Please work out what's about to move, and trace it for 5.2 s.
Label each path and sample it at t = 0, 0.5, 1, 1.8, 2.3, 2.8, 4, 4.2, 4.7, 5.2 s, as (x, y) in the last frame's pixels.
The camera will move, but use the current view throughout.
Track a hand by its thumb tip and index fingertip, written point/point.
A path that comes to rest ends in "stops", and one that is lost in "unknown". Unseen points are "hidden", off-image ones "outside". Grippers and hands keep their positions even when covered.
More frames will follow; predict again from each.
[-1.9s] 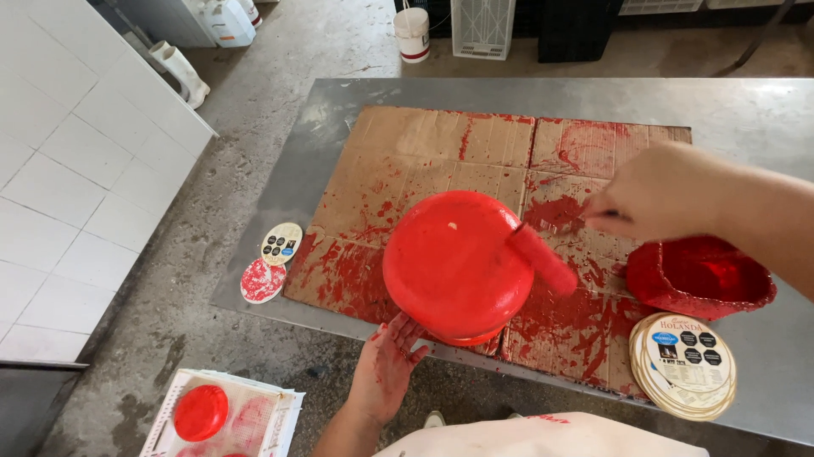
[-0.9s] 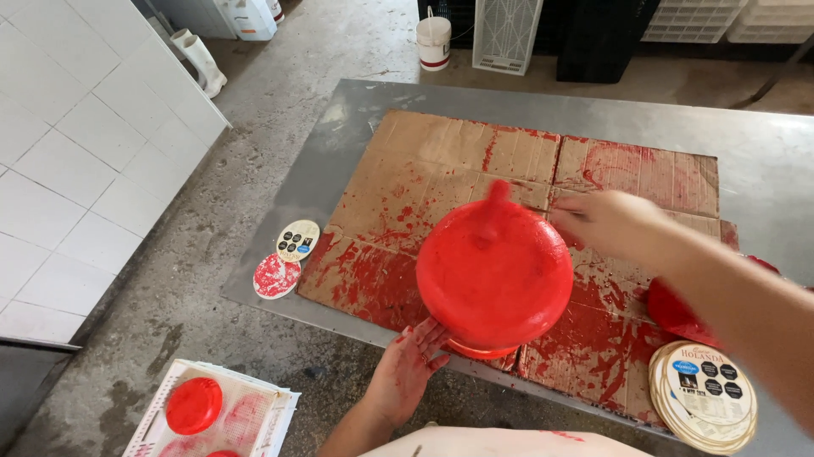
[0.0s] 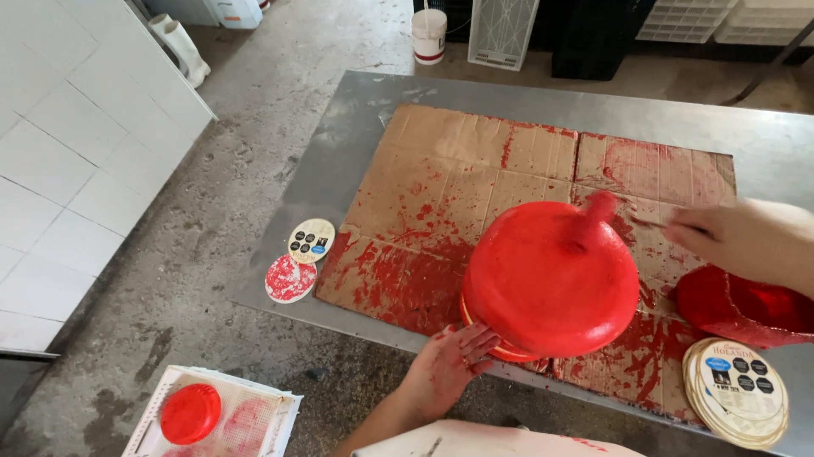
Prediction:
small red paint roller: (590, 221) (591, 285) (460, 279) (644, 310) (755, 311) stops
round Holanda cheese label: (740, 381) (740, 381) (740, 381) (740, 381) (740, 381) (736, 380) (595, 314) (573, 310) (554, 247) (546, 261)
left hand: (450, 330)/(488, 324) (443, 326)/(485, 327) (418, 344)/(455, 336) (431, 318)/(459, 318) (417, 346)/(436, 349) (396, 364)/(416, 366) (640, 377)/(632, 336) (605, 347)/(579, 301) (554, 265)/(512, 214) (541, 271)/(510, 214)
right hand: (659, 230)/(671, 238) (670, 284)/(662, 288) (488, 232)/(488, 234) (702, 386)/(698, 382) (734, 338)/(745, 343) (725, 367)/(723, 367) (678, 448)/(692, 424) (667, 306)/(671, 293) (613, 236)/(621, 242) (592, 253)/(608, 255)

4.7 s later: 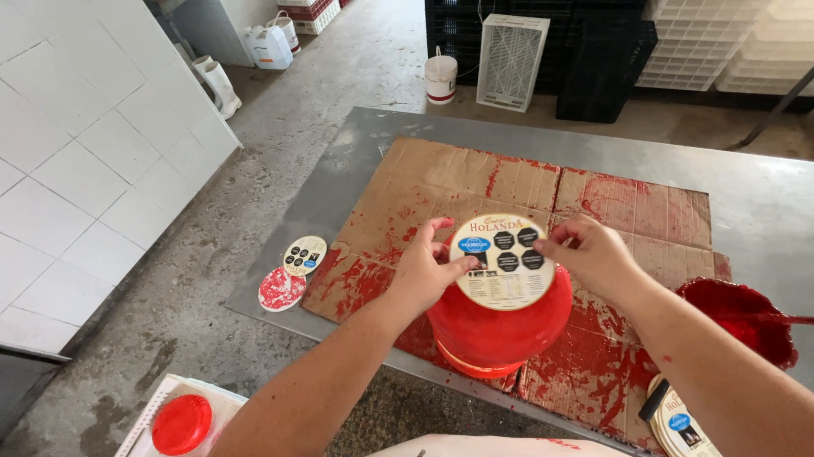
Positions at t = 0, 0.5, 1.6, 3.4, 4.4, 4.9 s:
large red-coated cheese wheel: (500, 302) (500, 302) (500, 302) (325, 347) outside (203, 446)
round Holanda cheese label: (502, 260) (499, 275) (499, 279) (367, 330) (195, 456) (241, 440)
left hand: (481, 267)/(453, 224) (474, 274)/(452, 224) (399, 291)/(390, 281) (160, 425)/(220, 395) outside outside
right hand: (538, 245)/(549, 252) (530, 264)/(547, 267) (488, 310)/(474, 297) (379, 247)/(374, 272) (155, 415)/(170, 430) (189, 425)/(204, 424)

